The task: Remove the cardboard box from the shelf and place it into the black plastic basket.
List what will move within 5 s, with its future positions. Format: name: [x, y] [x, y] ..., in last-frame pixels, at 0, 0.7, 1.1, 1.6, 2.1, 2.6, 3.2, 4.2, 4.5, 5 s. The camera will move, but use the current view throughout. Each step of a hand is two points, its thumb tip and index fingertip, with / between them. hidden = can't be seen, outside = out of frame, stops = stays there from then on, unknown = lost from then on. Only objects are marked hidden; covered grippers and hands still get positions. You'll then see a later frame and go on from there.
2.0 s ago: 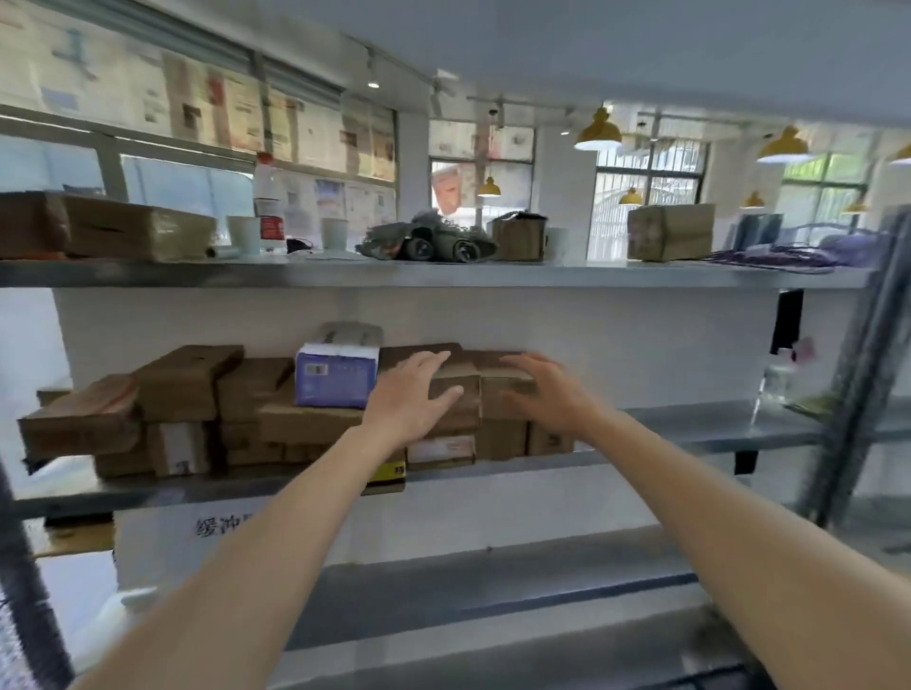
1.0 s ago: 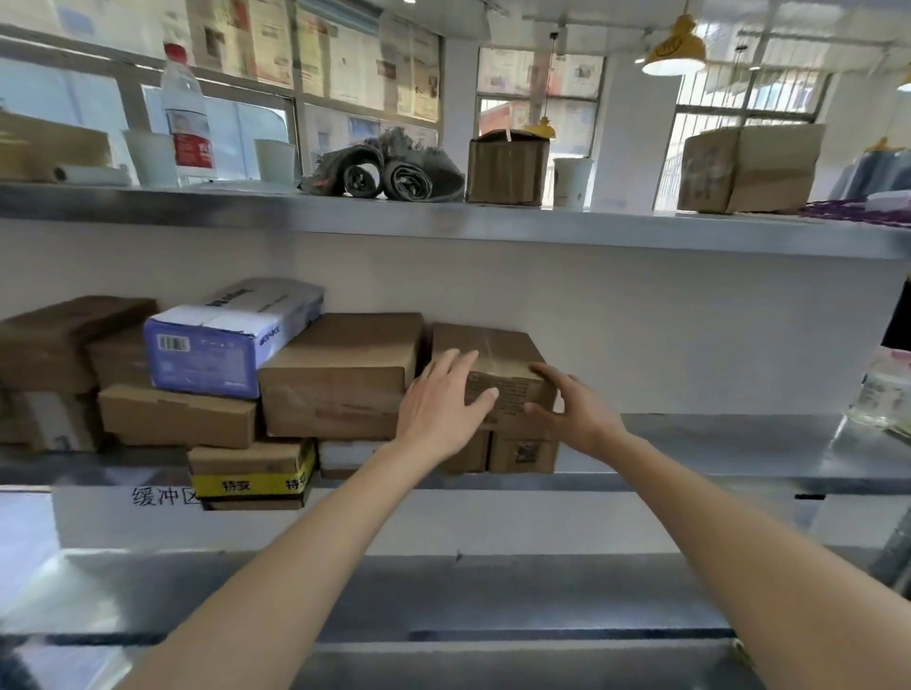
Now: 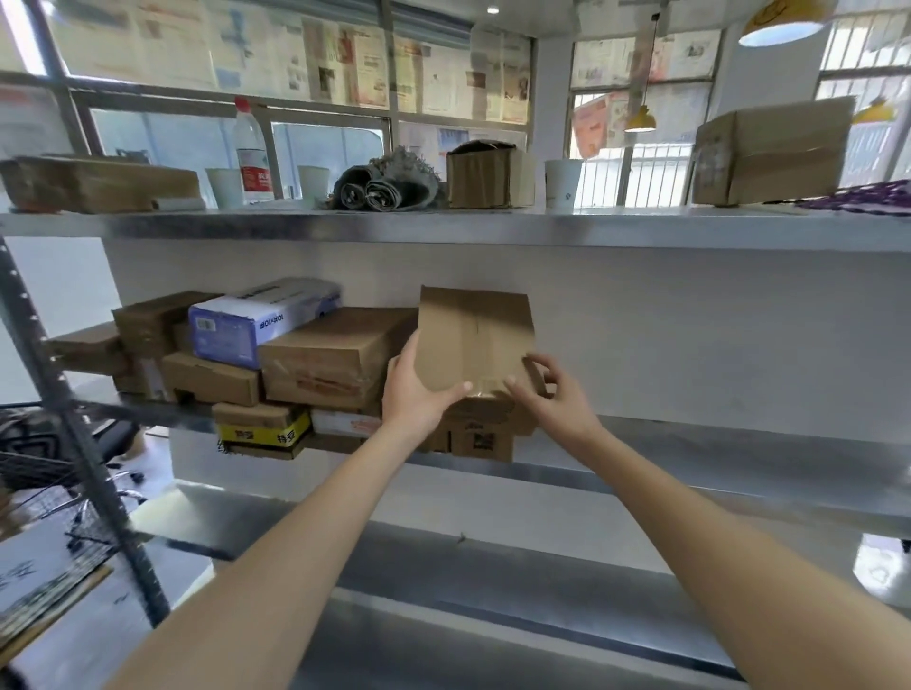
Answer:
cardboard box with yellow tape and pink note: [477, 353] [315, 321] [30, 342] outside outside outside outside outside outside outside
left hand: [470, 382]/[416, 330] [185, 380]/[146, 336] outside outside outside outside outside outside outside outside
right hand: [507, 379]/[525, 355] [298, 401]/[335, 344] outside outside outside outside outside outside outside outside

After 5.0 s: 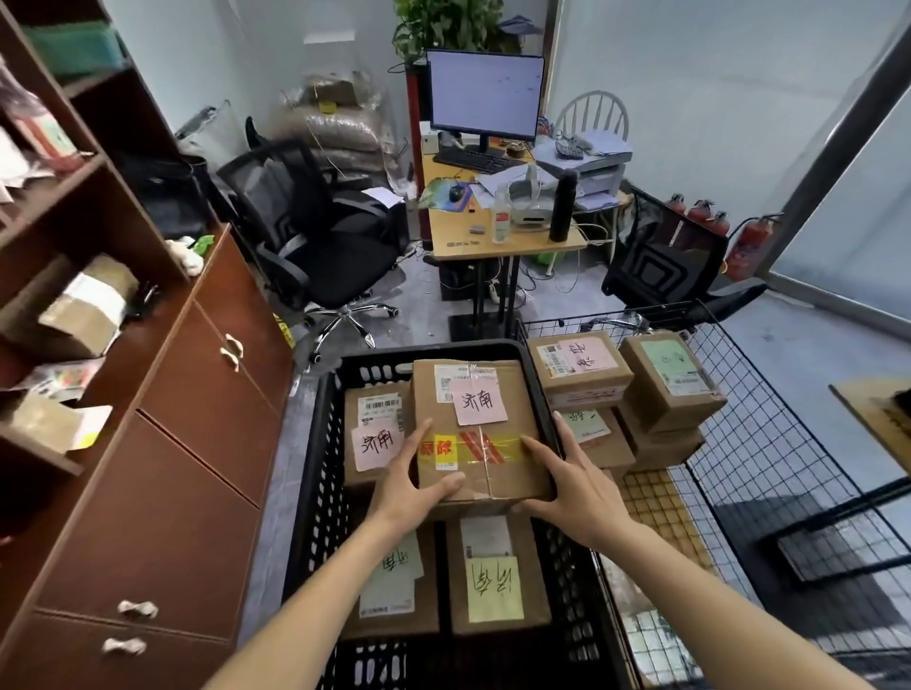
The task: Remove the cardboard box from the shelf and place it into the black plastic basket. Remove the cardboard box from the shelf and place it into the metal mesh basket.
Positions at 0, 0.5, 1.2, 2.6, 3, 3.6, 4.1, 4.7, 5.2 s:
cardboard box with yellow tape and pink note: [478, 431] [465, 430] [471, 448] [486, 525] [479, 478] [471, 435] [473, 440] [468, 434] [468, 434]
left hand: [468, 475]/[432, 416] [450, 454]/[417, 434] [447, 489]/[407, 450] [467, 658]/[417, 540] [449, 562]/[414, 492] [445, 499]/[414, 438] [445, 502]/[416, 441] [459, 468]/[434, 375] unknown
right hand: [512, 505]/[525, 430] [507, 493]/[520, 440] [525, 503]/[545, 434] [518, 628]/[533, 549] [514, 552]/[520, 495] [503, 488]/[505, 447] [513, 482]/[514, 431] [593, 519]/[620, 418] unknown

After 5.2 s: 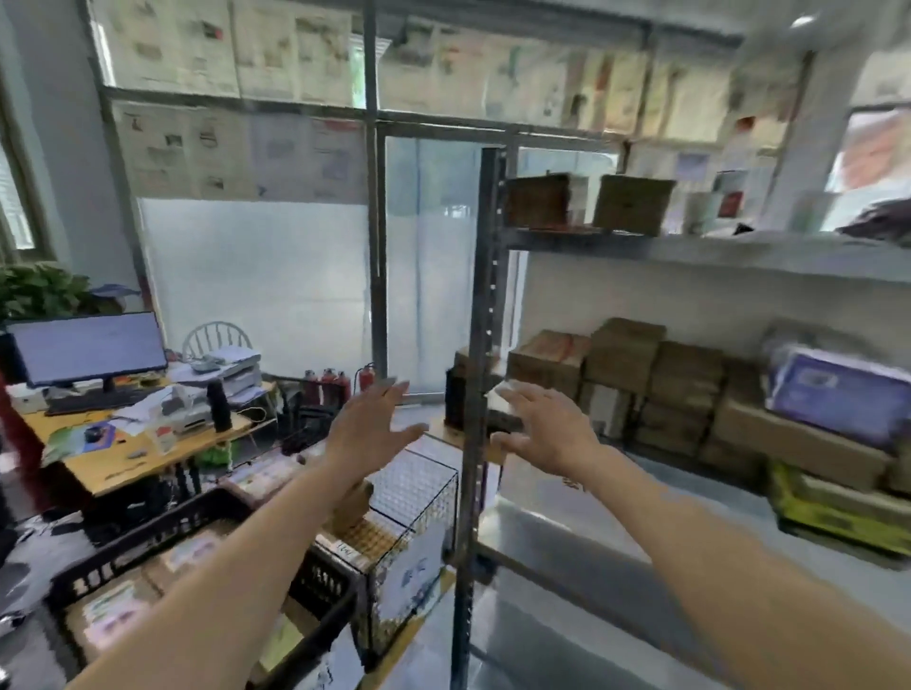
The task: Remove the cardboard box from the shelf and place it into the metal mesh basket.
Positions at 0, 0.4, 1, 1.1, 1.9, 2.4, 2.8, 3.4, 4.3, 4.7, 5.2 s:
small cardboard box with blue note: hidden outside outside outside outside outside outside outside outside outside [359, 468]
left hand: [429, 421]/[406, 379] [876, 424]/[821, 359] outside outside outside outside outside outside unknown
right hand: [491, 431]/[499, 381] outside outside outside outside outside outside outside outside outside/[751, 601] [446, 503]/[422, 433]

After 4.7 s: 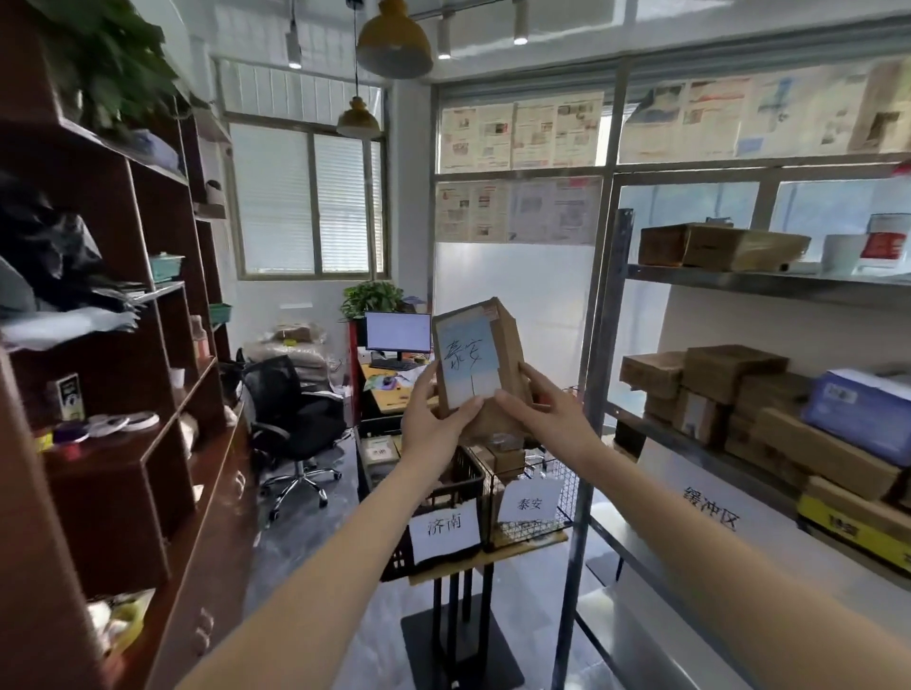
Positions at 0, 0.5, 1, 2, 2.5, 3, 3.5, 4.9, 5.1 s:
small cardboard box with blue note: [480, 370] [462, 349] [469, 359] [518, 431] [515, 479] [516, 479] [520, 477] [517, 455] [517, 455]
left hand: [480, 396]/[439, 357] [448, 366]/[431, 348] [450, 365]/[441, 360] [480, 408]/[477, 404] [486, 427]/[484, 424] [484, 429]/[481, 426] [488, 441]/[486, 438] [510, 400]/[513, 386] [525, 387]/[531, 372]
right hand: [497, 392]/[517, 363] [480, 360]/[487, 343] [483, 361]/[487, 353] [526, 426]/[529, 423] [521, 468]/[523, 468] [523, 470]/[525, 467] [512, 478]/[518, 461] [530, 411]/[542, 398] [541, 397]/[558, 382]

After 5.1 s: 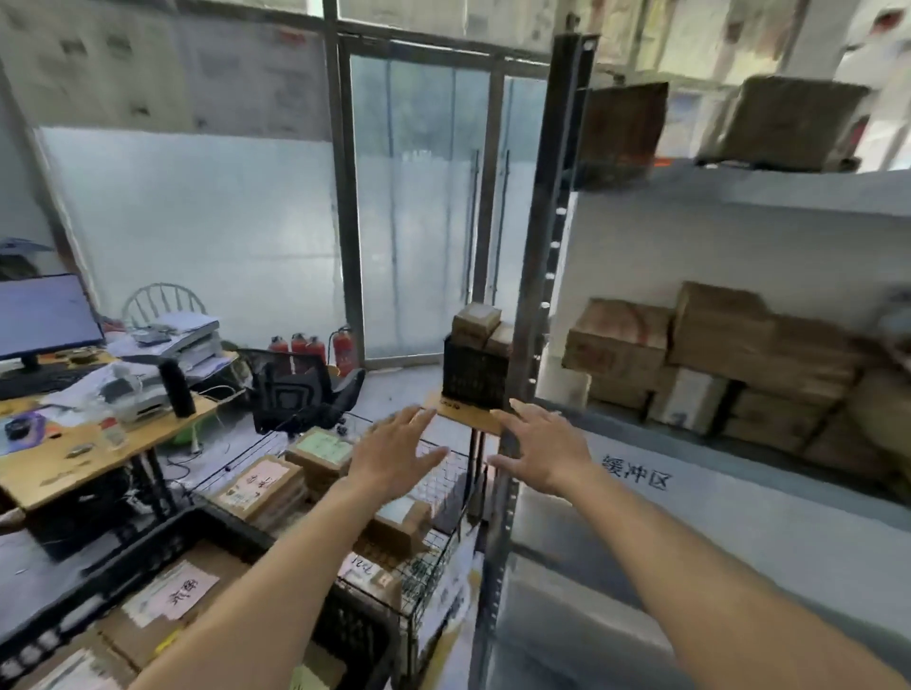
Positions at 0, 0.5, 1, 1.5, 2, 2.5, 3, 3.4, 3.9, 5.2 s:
left hand: [448, 444]/[433, 400] outside/[907, 396] outside outside outside outside outside outside unknown
right hand: [487, 455]/[494, 406] outside unknown

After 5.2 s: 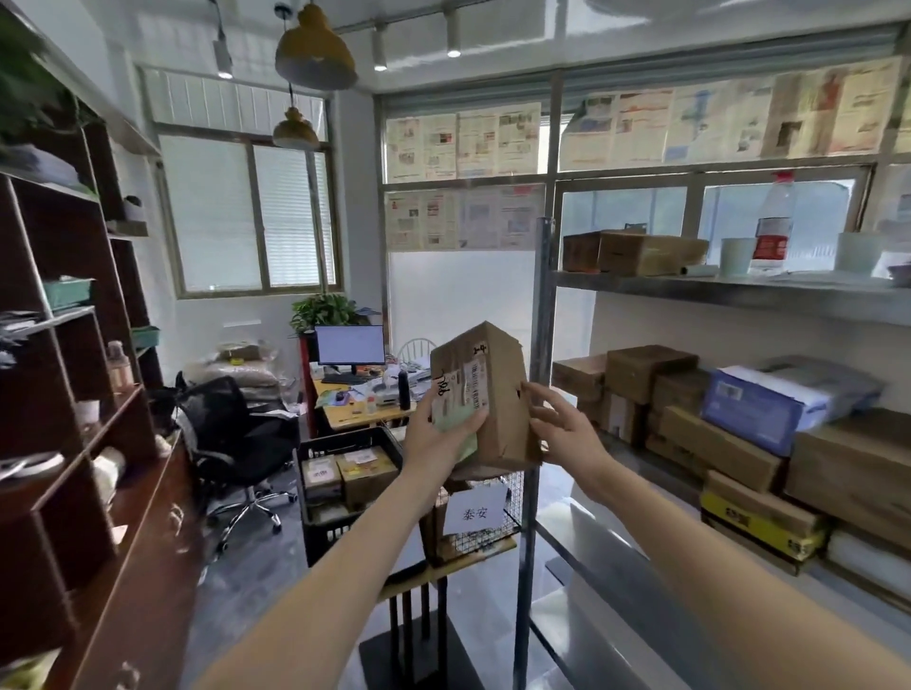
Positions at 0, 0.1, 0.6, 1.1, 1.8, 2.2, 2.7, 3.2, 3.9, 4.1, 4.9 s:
small cardboard box with green note and white label: [484, 400] [477, 391] [454, 388] [448, 388] [457, 424] [460, 464] [454, 478] [455, 486] [457, 488] [457, 488] hidden
left hand: [486, 407]/[442, 381] [477, 404]/[437, 376] [422, 396]/[415, 376] [405, 393]/[403, 386] [411, 418]/[408, 413] [423, 439]/[420, 435] [427, 442]/[426, 437] [432, 455]/[432, 448] [440, 444]/[438, 435] [446, 428]/[444, 415] [518, 392]/[522, 368]
right hand: [537, 420]/[523, 389] [514, 401]/[511, 379] [476, 388]/[480, 371] [466, 381]/[470, 370] [467, 414]/[469, 410] [468, 457]/[469, 454] [459, 477]/[464, 474] [463, 501]/[452, 478] [463, 463]/[465, 448] [465, 442]/[470, 425] [539, 404]/[565, 376]

